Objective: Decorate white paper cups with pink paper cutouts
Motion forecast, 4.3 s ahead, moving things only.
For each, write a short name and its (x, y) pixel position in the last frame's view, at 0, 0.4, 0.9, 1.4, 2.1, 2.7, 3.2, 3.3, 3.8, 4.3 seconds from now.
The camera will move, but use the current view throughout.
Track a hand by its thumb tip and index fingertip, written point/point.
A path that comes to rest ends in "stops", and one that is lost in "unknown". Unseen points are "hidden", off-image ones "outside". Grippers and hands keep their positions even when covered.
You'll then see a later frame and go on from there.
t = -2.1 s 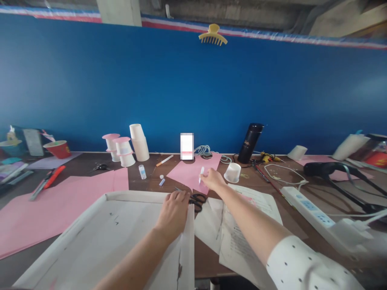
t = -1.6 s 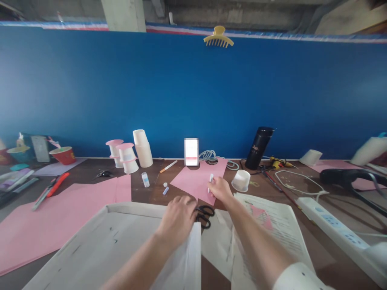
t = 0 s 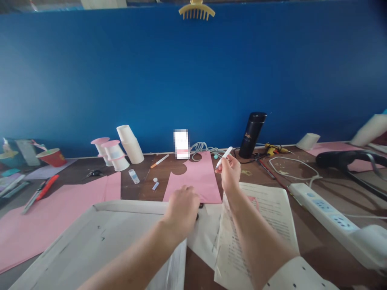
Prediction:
white marker pen: (223, 155) (218, 156) (234, 154) (242, 148) (241, 151) (235, 151) (222, 157) (220, 157) (216, 159) (217, 158)
pink paper sheet with round cutouts: (195, 180) (195, 178) (208, 178) (207, 184) (208, 184) (205, 184) stops
black-handled scissors: (199, 210) (203, 211) (208, 213) (222, 230) (222, 247) stops
shallow white cardboard tray: (110, 250) (110, 250) (110, 250) (110, 250) (110, 250) (110, 250) (113, 265) (112, 268) (119, 257) (119, 257)
left hand: (192, 203)/(194, 207) (196, 204)/(200, 204) (204, 211)/(207, 210) (217, 230)/(217, 223) (202, 221)/(205, 207) (176, 187)/(175, 193) (168, 213)/(163, 214) (168, 216)/(164, 218) (175, 188)/(178, 188) (185, 182)/(185, 181)

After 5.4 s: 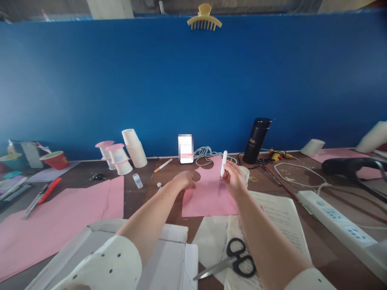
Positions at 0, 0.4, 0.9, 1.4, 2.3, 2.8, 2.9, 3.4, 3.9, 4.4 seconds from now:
white marker pen: (224, 164) (230, 161) (205, 173) (204, 174) (249, 164) (240, 157) (218, 161) (188, 181) (203, 181) (194, 184)
short white paper cup: (244, 175) (244, 175) (244, 175) (244, 175) (232, 179) (220, 167) (196, 173) (177, 192) (144, 178) (178, 198)
pink paper sheet with round cutouts: (209, 191) (190, 169) (194, 194) (188, 194) (187, 193) (186, 193) (186, 193) (186, 193) (185, 194) (177, 182)
left hand: (196, 189)/(193, 185) (174, 172)/(173, 174) (184, 199)/(183, 202) (171, 199)/(174, 197) (173, 197)/(175, 196) (175, 198)/(179, 199) (171, 193)/(177, 188) (183, 204)/(182, 184) (158, 180)/(148, 180) (184, 208)/(175, 201)
right hand: (224, 164)/(222, 161) (231, 163)/(227, 156) (205, 177)/(203, 176) (203, 175)/(202, 176) (239, 161)/(249, 156) (222, 164)/(235, 152) (205, 170)/(214, 155) (175, 194)/(182, 175) (201, 180)/(200, 180) (191, 191)/(189, 187)

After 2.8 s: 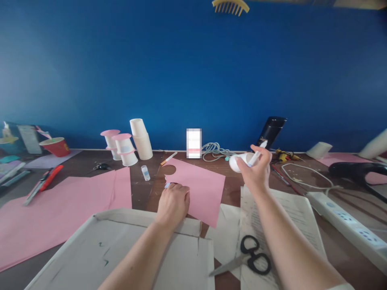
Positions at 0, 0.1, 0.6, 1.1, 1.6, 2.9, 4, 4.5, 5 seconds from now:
white marker pen: (257, 155) (237, 157) (205, 176) (215, 177) (205, 179) (230, 173) (235, 176) (243, 165) (200, 187)
short white paper cup: (240, 163) (219, 167) (196, 186) (158, 170) (192, 192) (181, 178) (155, 166) (165, 170) (172, 168)
pink paper sheet with round cutouts: (198, 188) (198, 188) (198, 188) (197, 189) (187, 176) (205, 174) (206, 192) (209, 191) (206, 195)
left hand: (187, 193)/(190, 193) (184, 187)/(188, 182) (197, 199)/(195, 179) (171, 173)/(159, 172) (197, 203)/(186, 196) (185, 185)/(174, 174) (163, 172)/(149, 164) (170, 177)/(160, 169) (178, 174)/(167, 165)
right hand: (237, 161)/(251, 149) (222, 165)/(232, 151) (192, 188)/(198, 170) (213, 176)/(211, 175) (201, 186)/(199, 182) (224, 174)/(222, 170) (228, 180)/(223, 176) (234, 164)/(235, 160) (199, 190)/(193, 185)

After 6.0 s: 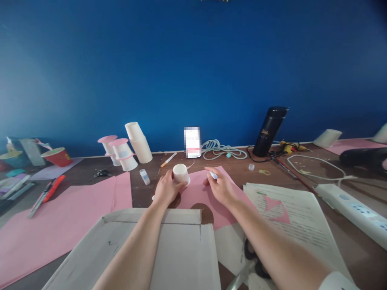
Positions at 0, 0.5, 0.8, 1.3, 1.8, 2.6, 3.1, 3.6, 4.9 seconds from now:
white marker pen: (212, 175) (212, 174) (212, 174) (213, 174) (213, 169) (204, 160) (191, 182) (186, 185) (188, 184)
left hand: (184, 182)/(176, 173) (184, 181)/(175, 173) (164, 169)/(164, 160) (165, 180)/(178, 166) (167, 180)/(180, 170) (168, 179)/(181, 170) (168, 183)/(180, 171) (169, 182)/(180, 171) (169, 179)/(181, 170)
right hand: (209, 174)/(205, 168) (208, 174)/(205, 169) (208, 173)/(205, 168) (207, 172)/(203, 170) (207, 168)/(204, 163) (196, 163)/(194, 161) (183, 183)/(183, 182) stops

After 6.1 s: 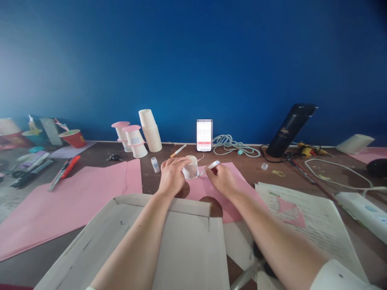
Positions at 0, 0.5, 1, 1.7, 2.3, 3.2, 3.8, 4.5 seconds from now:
white marker pen: (212, 166) (213, 164) (210, 163) (210, 160) (207, 158) (202, 154) (207, 148) (219, 159)
left hand: (177, 171)/(192, 161) (177, 171)/(191, 161) (177, 171)/(191, 161) (177, 171)/(191, 161) (177, 172)/(191, 162) (178, 171)/(192, 161) (177, 171)/(192, 161) (184, 172)/(188, 153)
right hand: (207, 167)/(209, 172) (208, 165)/(209, 170) (206, 163)/(205, 167) (206, 160)/(206, 165) (203, 158)/(203, 162) (195, 159)/(198, 160) (203, 148)/(204, 150) (216, 157)/(214, 155)

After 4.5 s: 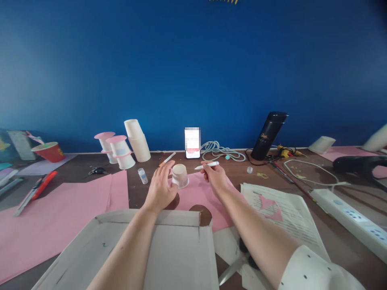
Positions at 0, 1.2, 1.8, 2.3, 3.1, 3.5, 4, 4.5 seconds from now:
white marker pen: (207, 166) (207, 168) (192, 181) (194, 171) (197, 178) (205, 168) stops
short white paper cup: (180, 176) (158, 163) (157, 164) (159, 164) (166, 166) (177, 174) (179, 180) (180, 181)
pink paper sheet with round cutouts: (204, 195) (204, 195) (202, 193) (206, 186) (198, 190) stops
left hand: (172, 182)/(175, 162) (163, 168)/(146, 155) (162, 168)/(146, 155) (164, 169)/(149, 154) (169, 171)/(156, 156) (179, 178)/(170, 163) (181, 183)/(174, 164) (179, 179)/(172, 163)
right hand: (204, 164)/(202, 162) (202, 166)/(199, 163) (190, 190)/(189, 185) (191, 183)/(191, 168) (198, 180)/(196, 171) (204, 173)/(201, 163) (202, 172)/(200, 166) (202, 172)/(199, 167)

